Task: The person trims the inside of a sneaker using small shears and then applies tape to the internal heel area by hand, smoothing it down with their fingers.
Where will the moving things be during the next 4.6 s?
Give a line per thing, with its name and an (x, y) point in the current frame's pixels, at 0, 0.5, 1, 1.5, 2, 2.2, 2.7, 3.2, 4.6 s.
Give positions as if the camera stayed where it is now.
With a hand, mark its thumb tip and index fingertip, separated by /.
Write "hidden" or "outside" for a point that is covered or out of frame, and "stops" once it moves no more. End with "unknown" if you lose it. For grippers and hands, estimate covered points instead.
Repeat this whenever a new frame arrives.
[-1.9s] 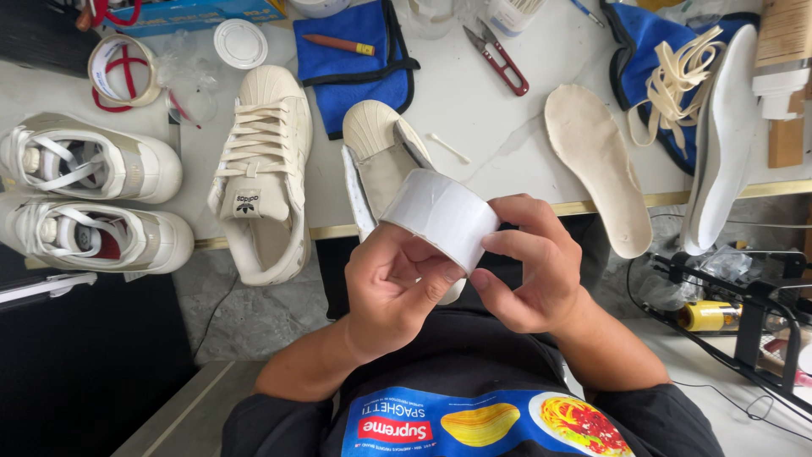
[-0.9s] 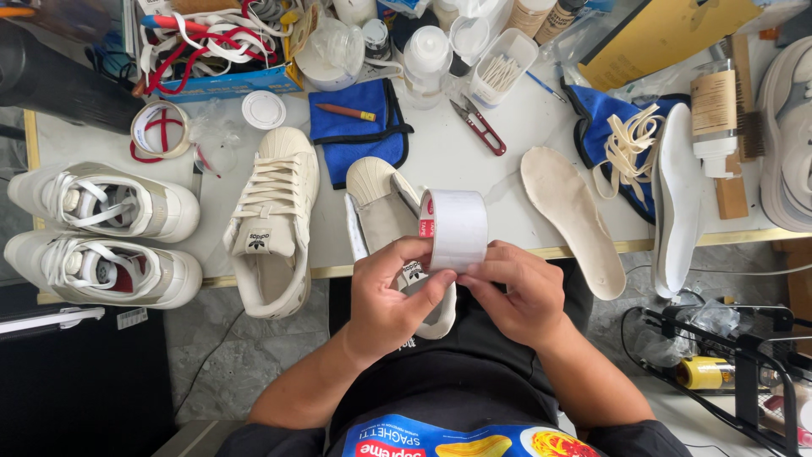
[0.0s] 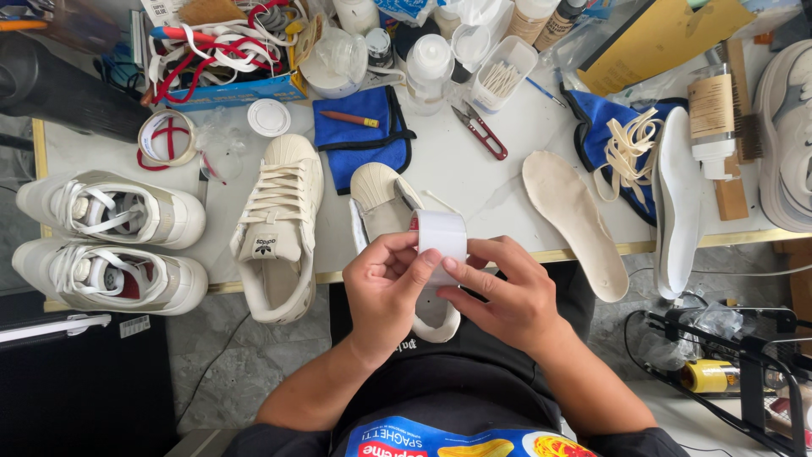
white tape roll with red-printed core: (440, 246) (429, 237) (429, 239) (438, 251) (441, 246) (449, 270) (436, 283) (409, 301) (418, 298)
left hand: (431, 253)/(427, 237) (436, 271)/(426, 237) (440, 279)/(429, 242) (435, 292)/(429, 250) (454, 295)/(444, 245) (447, 288)/(453, 246) (452, 310)/(435, 240) (408, 319)/(427, 262) (418, 312)/(431, 254)
right hand: (442, 289)/(443, 256) (451, 273)/(461, 255) (452, 282)/(465, 258) (456, 294)/(478, 275) (459, 284)/(478, 247) (452, 309)/(458, 264) (446, 291)/(454, 246) (435, 332)/(450, 296) (454, 314)/(465, 293)

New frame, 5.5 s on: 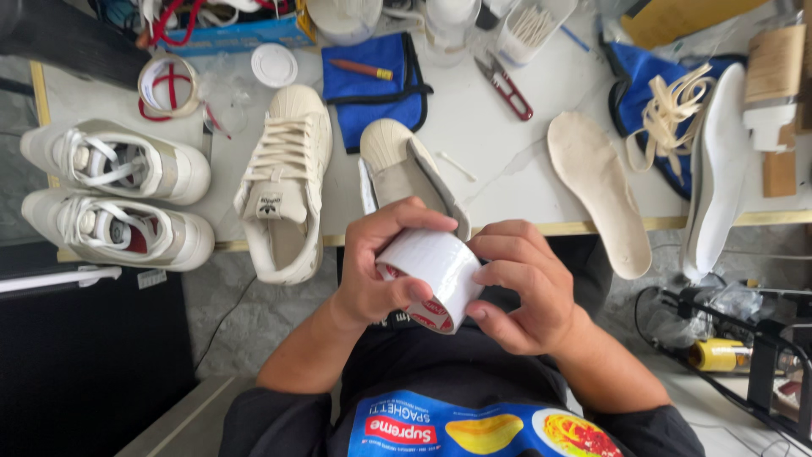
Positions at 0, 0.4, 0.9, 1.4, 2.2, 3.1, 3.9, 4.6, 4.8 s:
white tape roll with red-printed core: (429, 278) (437, 280) (418, 260) (408, 254) (419, 275) (420, 277) (421, 278) (419, 277) (415, 273)
left hand: (423, 297)/(448, 229) (455, 311)/(455, 234) (416, 267)/(427, 205) (390, 245)/(410, 193) (410, 274)/(432, 217) (406, 277)/(433, 221) stops
right hand: (469, 300)/(483, 268) (480, 294)/(479, 254) (467, 277)/(467, 246) (436, 291)/(455, 267) (440, 322)/(478, 272) (441, 326)/(477, 284) (444, 328)/(480, 272) (444, 326)/(478, 274) (439, 318)/(478, 256)

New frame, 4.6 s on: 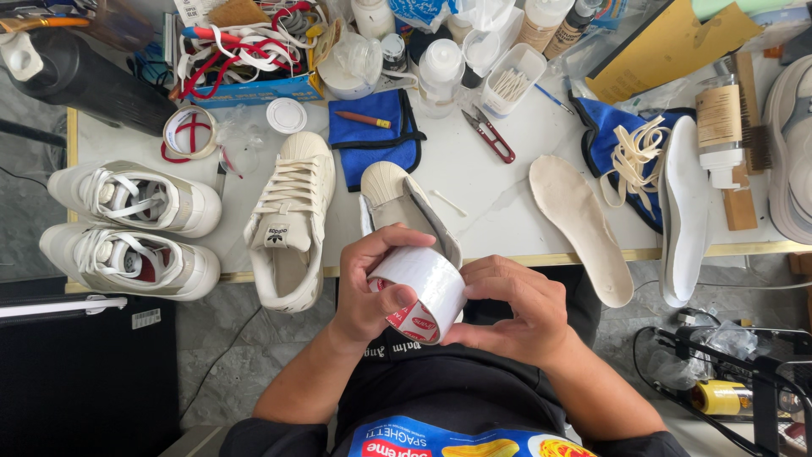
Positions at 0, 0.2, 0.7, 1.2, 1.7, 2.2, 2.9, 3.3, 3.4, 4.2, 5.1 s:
left hand: (407, 298)/(429, 245) (404, 294)/(425, 242) (401, 285)/(415, 234) (405, 278)/(418, 234) (415, 275)/(428, 237) (398, 273)/(417, 229) (402, 289)/(423, 241) (406, 293)/(422, 240) (404, 290)/(418, 238) (408, 291)/(417, 237) (421, 281)/(423, 234)
right hand: (440, 342)/(470, 291) (435, 334)/(469, 274) (432, 316)/(458, 286) (462, 280)/(460, 265) (463, 283)/(461, 269) (465, 289)/(455, 268) (452, 310)/(463, 290) (452, 305)/(465, 290) (452, 301)/(464, 279) (451, 298)/(452, 263) (465, 280)/(465, 274)

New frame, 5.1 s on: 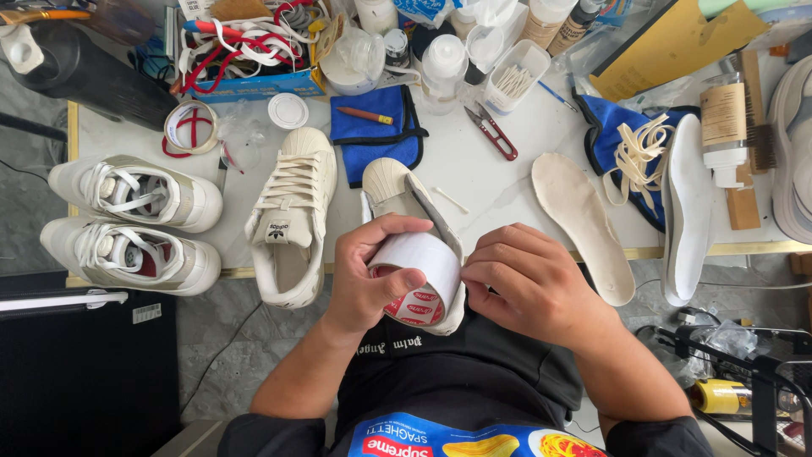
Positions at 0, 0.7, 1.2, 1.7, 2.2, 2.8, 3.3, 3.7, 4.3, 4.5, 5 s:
left hand: (424, 278)/(427, 231) (417, 280)/(423, 229) (413, 276)/(415, 223) (409, 275)/(418, 222) (401, 272)/(410, 219) (409, 273)/(412, 221) (385, 287)/(399, 223) (374, 262)/(414, 219) (390, 267)/(424, 222) (388, 263)/(420, 219) (392, 263)/(414, 219)
right hand: (468, 277)/(469, 271) (470, 276)/(476, 275) (460, 269)/(463, 256) (473, 263)/(465, 257) (468, 280)/(457, 261) (463, 267)/(462, 256) (465, 278)/(472, 275) (459, 277)/(486, 272) (439, 330)/(451, 278) (429, 333)/(443, 293) (432, 327)/(445, 301)

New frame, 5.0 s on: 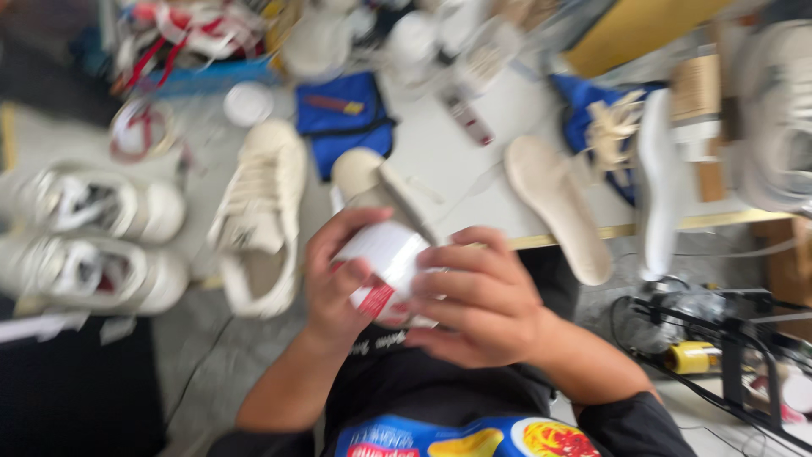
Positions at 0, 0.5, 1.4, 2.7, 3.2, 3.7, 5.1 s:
white tape roll with red-printed core: (384, 272) (435, 260) (422, 270) (404, 268) (402, 262) (398, 265) (407, 279)
left hand: (358, 265)/(381, 215) (418, 241)/(430, 208) (422, 251)/(434, 211) (407, 265)/(412, 212) (393, 259)/(399, 207) (394, 263)/(397, 208) (419, 271)/(419, 223)
right hand: (406, 327)/(416, 300) (455, 315)/(486, 286) (434, 315)/(463, 285) (424, 303)/(438, 288) (419, 301)/(438, 287) (407, 305)/(436, 278) (432, 309)/(439, 306)

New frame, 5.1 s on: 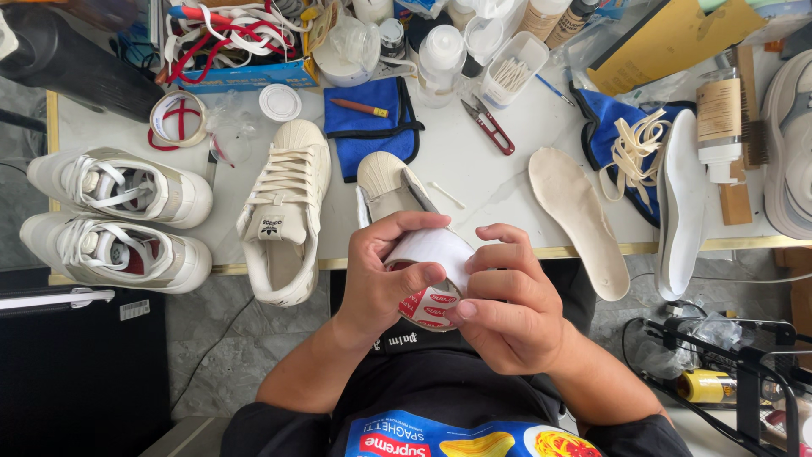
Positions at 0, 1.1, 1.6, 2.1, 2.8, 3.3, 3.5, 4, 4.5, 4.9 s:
white tape roll with red-printed core: (429, 278) (423, 272) (405, 278) (405, 280) (423, 278) (430, 276) (428, 271) (420, 266) (419, 268) (423, 276)
left hand: (442, 272)/(443, 226) (430, 255)/(435, 217) (413, 243)/(422, 213) (415, 244)/(422, 217) (437, 250)/(441, 224) (441, 249)/(450, 221) (439, 243)/(446, 216) (430, 238)/(435, 209) (435, 244)/(438, 213) (436, 253)/(445, 223)
right hand: (451, 310)/(461, 306) (436, 305)/(467, 293) (453, 282)/(466, 267) (450, 284)/(441, 278) (461, 306)/(444, 295) (451, 296)/(455, 288) (474, 279)/(472, 272) (468, 274)/(489, 260) (463, 280)/(461, 272) (456, 306)/(432, 293)

